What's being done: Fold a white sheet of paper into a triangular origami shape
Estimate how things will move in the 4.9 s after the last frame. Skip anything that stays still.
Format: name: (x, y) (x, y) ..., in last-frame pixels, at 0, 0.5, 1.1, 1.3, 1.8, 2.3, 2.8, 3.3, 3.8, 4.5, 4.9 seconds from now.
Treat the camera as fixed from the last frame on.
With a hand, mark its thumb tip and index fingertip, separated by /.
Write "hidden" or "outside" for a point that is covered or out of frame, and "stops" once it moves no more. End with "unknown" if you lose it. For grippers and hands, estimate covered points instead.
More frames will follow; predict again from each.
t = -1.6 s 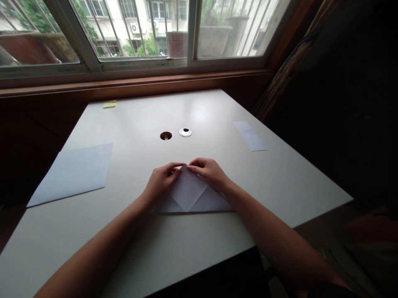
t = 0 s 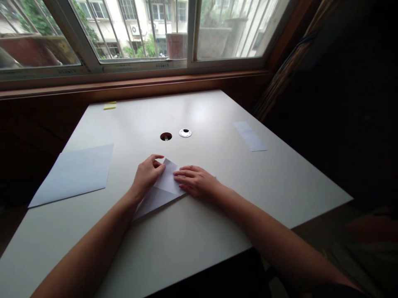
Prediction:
white paper folded into a triangle: (169, 187) (168, 187) (170, 187) (172, 187) (177, 194) (177, 189) (175, 189) (176, 189) (174, 190) (168, 195) (167, 195)
left hand: (165, 165)/(164, 158) (162, 168)/(164, 167) (166, 164)/(165, 166) (169, 164)/(169, 167) (176, 167)/(176, 171) (173, 165)/(174, 167) (174, 164)/(174, 166) (175, 164)/(175, 167) (173, 166)/(173, 168) (167, 168)/(167, 172) (169, 172)/(165, 173)
right hand: (181, 187)/(173, 181) (181, 187)/(172, 181) (184, 178)/(177, 170) (187, 172)/(183, 163) (187, 175)/(185, 165) (190, 170)/(190, 168) (188, 173)/(187, 167) (189, 172)/(186, 166) (187, 173)/(183, 164) (177, 190)/(170, 188) (177, 190)/(171, 188)

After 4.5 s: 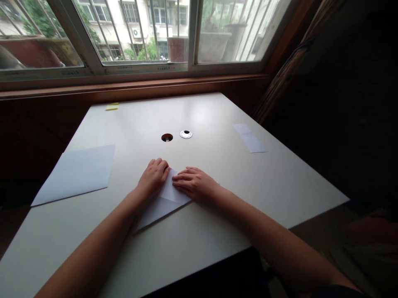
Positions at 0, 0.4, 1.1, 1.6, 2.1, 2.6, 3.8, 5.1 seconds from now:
white paper folded into a triangle: (170, 194) (169, 194) (168, 190) (168, 192) (167, 191) (163, 185) (168, 189) (168, 186)
left hand: (169, 168)/(169, 172) (170, 172)/(167, 173) (168, 170)/(164, 173) (167, 172)/(163, 174) (166, 172)/(162, 175) (157, 167)/(155, 166) (168, 180)/(175, 168) (168, 179)/(174, 167)
right hand: (179, 189)/(172, 187) (178, 189)/(172, 188) (175, 212)/(166, 208) (171, 227)/(159, 223) (156, 236)/(147, 227) (164, 224)/(157, 223) (160, 244)/(152, 242) (179, 222)/(167, 212)

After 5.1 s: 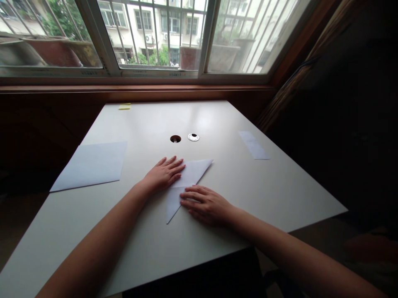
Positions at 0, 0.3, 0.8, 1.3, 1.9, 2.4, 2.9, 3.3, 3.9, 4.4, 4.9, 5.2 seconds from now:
left hand: (180, 176)/(186, 165) (181, 176)/(185, 162) (169, 164)/(167, 151) (170, 164)/(170, 156) stops
right hand: (191, 213)/(181, 203) (196, 201)/(187, 191) (197, 201)/(187, 192) (194, 181)/(188, 173) (189, 170)/(187, 160) (182, 166)/(177, 160) (181, 166)/(178, 161) (180, 166)/(178, 162) (179, 164)/(176, 162) (177, 166)/(175, 161) stops

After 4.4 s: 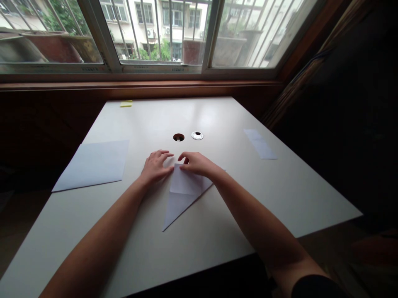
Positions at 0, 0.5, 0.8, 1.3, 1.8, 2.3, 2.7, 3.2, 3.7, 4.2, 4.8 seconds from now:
left hand: (173, 166)/(173, 156) (173, 166)/(173, 156) (173, 167)/(173, 156) (173, 167)/(173, 155) (171, 167)/(172, 155) (171, 167)/(172, 155) (173, 167)/(172, 156) (172, 168)/(173, 156) (175, 168)/(176, 160) (176, 168)/(179, 159) (188, 180)/(189, 168)
right hand: (181, 167)/(179, 161) (180, 166)/(179, 161) (181, 167)/(180, 163) (178, 165)/(177, 162) (178, 165)/(177, 162) (177, 165)/(176, 163) (177, 165)/(176, 163) (179, 183)/(175, 181) (182, 186)/(176, 183) (194, 194)/(185, 190) (200, 197)/(191, 191)

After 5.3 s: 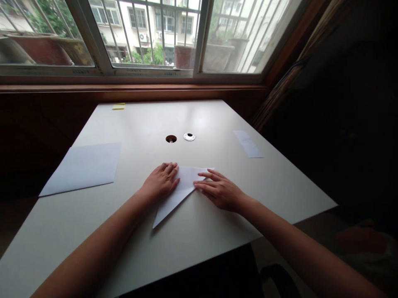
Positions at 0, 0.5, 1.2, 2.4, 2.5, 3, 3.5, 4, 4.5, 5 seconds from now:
left hand: (180, 179)/(181, 167) (180, 180)/(180, 167) (180, 179)/(181, 168) (180, 180)/(181, 167) (180, 179)/(180, 167) (179, 179)/(180, 167) (178, 179)/(179, 167) (169, 168)/(173, 162) (159, 160)/(163, 157) (170, 170)/(168, 166)
right hand: (204, 193)/(193, 186) (206, 197)/(194, 190) (224, 178)/(215, 170) (210, 193)/(200, 184) (205, 201)/(193, 192) (185, 227)/(170, 218) (169, 249)/(153, 240) (182, 224)/(170, 216) (187, 210)/(176, 199) (187, 206)/(177, 197)

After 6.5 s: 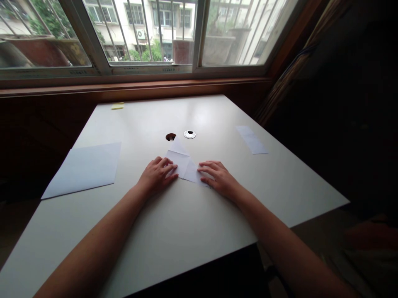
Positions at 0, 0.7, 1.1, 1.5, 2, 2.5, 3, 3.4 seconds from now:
white paper folded into a triangle: (182, 166) (184, 167) (184, 167) (184, 164) (181, 163) (173, 163) (176, 168) (169, 170)
left hand: (177, 175)/(178, 167) (174, 172)/(177, 161) (174, 172)/(177, 161) (183, 188)/(193, 183) (183, 187)/(191, 180) (184, 185)/(189, 173) (176, 171)/(176, 157) (176, 173)/(179, 161)
right hand: (202, 178)/(198, 171) (203, 198)/(195, 180) (206, 204)/(195, 182) (204, 198)/(195, 179) (205, 185)/(197, 175) (206, 181)/(197, 176) (204, 190)/(193, 182) (196, 201)/(184, 190)

